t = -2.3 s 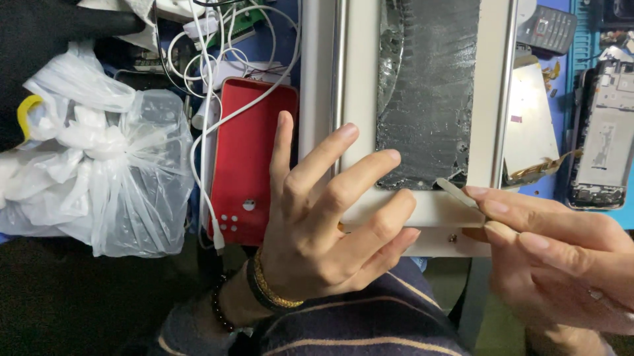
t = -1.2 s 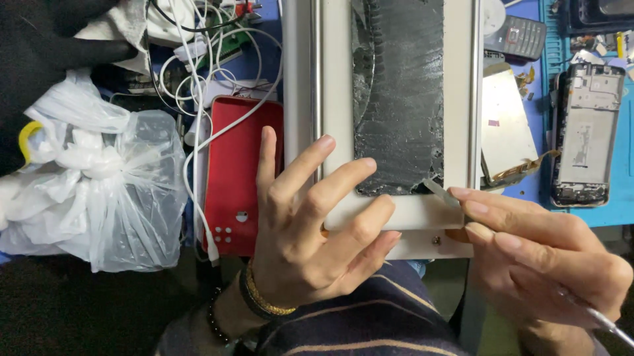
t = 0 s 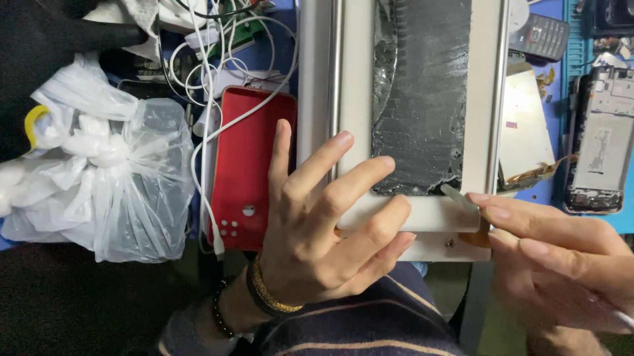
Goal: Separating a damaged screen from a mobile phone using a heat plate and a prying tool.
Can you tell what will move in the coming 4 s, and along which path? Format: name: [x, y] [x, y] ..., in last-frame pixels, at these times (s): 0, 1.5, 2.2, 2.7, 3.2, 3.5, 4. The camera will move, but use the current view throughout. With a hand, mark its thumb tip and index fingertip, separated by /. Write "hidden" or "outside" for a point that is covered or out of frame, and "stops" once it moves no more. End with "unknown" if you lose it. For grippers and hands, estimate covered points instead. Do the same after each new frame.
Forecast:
thin metal prying blade with silver handle: [533, 253] [546, 268] [557, 296] [547, 297] [526, 260] [518, 256] [526, 238]
left hand: [410, 235]/[400, 203] [414, 245]/[409, 214] [405, 250]/[400, 222] [406, 256]/[398, 226] [403, 239]/[395, 211] [405, 240]/[390, 209] [409, 242]/[393, 210]
right hand: [499, 222]/[488, 208] [497, 229]/[528, 232] [476, 243]/[524, 254] [466, 242]/[512, 254] [488, 232]/[500, 225] [486, 226]/[509, 227] [494, 205]/[507, 212]

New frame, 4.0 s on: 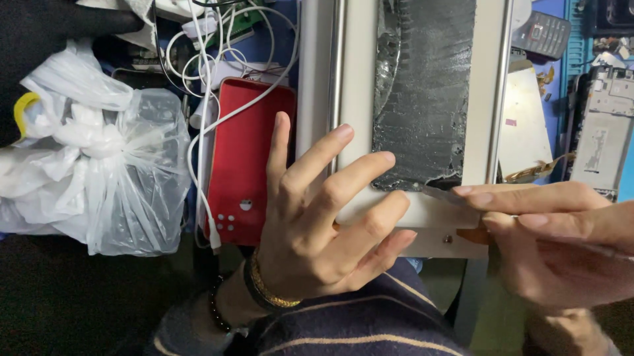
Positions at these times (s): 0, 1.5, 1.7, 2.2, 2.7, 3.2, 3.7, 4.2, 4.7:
thin metal prying blade with silver handle: [530, 228] [532, 238] [528, 238] [530, 242] [530, 243] [526, 245] [524, 246] [518, 248] [521, 241]
right hand: [498, 196]/[512, 203] [501, 214]/[491, 200] [499, 206]/[504, 206] [501, 212]/[488, 208] [501, 214]/[500, 207] [499, 216]/[504, 201] [494, 220]/[502, 218] [481, 231]/[500, 218] [497, 226]/[477, 193]

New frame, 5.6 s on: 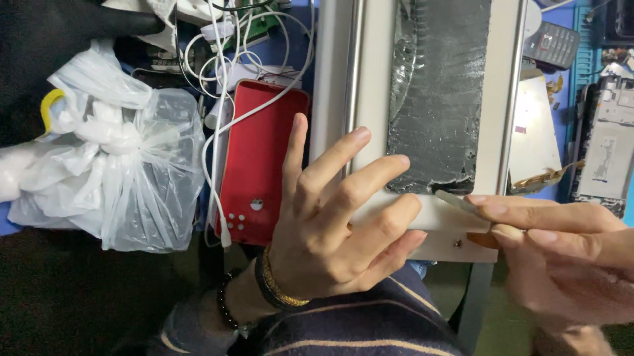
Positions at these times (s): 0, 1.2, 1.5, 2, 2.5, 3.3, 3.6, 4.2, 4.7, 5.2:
thin metal prying blade with silver handle: [537, 244] [535, 234] [535, 235] [536, 234] [531, 233] [534, 234] [534, 235] [537, 242] [535, 240] [529, 242]
left hand: [422, 232]/[409, 203] [406, 224]/[389, 201] [399, 218]/[388, 196] [404, 217]/[387, 198] [406, 221]/[388, 202] [407, 219]/[389, 200] [408, 221]/[387, 202] [408, 224]/[388, 200] [409, 224]/[389, 199] [410, 223]/[392, 197]
right hand: [508, 218]/[494, 202] [499, 212]/[490, 199] [507, 227]/[491, 204] [503, 215]/[487, 202] [511, 220]/[493, 204] [499, 217]/[480, 198] [504, 228]/[488, 206] [510, 213]/[505, 213] [524, 230]/[488, 211] [516, 214]/[513, 215]

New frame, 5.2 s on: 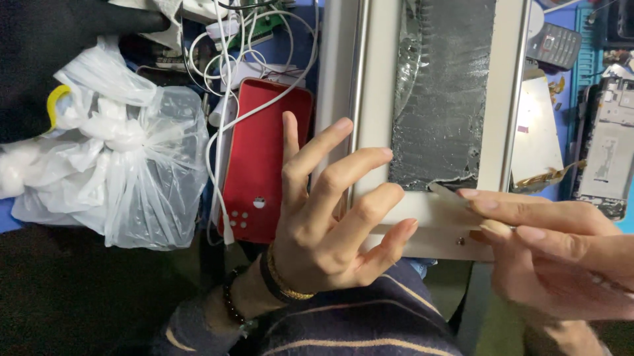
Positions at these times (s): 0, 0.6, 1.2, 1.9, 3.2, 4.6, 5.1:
right hand: [518, 213]/[514, 214] [514, 217]/[513, 206] [525, 229]/[495, 213] [504, 219]/[490, 192] [505, 223]/[488, 203] [501, 223]/[481, 202] [517, 222]/[501, 204]

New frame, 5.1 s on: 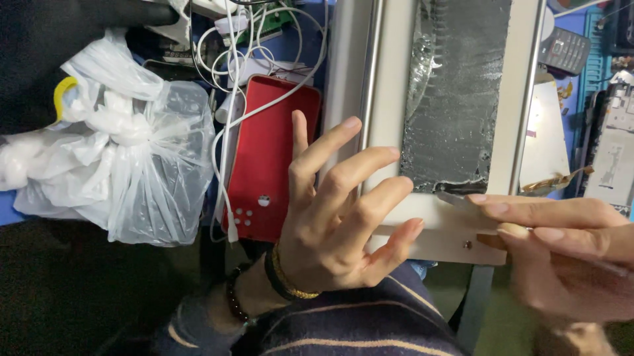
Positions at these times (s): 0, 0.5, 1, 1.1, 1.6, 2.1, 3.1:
thin metal prying blade with silver handle: [541, 239] [538, 245] [539, 246] [526, 239] [525, 238] [523, 239] [538, 242]
left hand: [418, 219]/[403, 184] [414, 217]/[400, 187] [416, 216]/[400, 187] [416, 216]/[401, 190] [417, 218]/[401, 189] [416, 219]/[400, 191] [415, 220]/[396, 196]
right hand: [519, 224]/[503, 206] [512, 223]/[492, 203] [513, 225]/[493, 205] [502, 211]/[497, 204] [505, 227]/[494, 211] [497, 223]/[480, 204] [525, 223]/[490, 206]

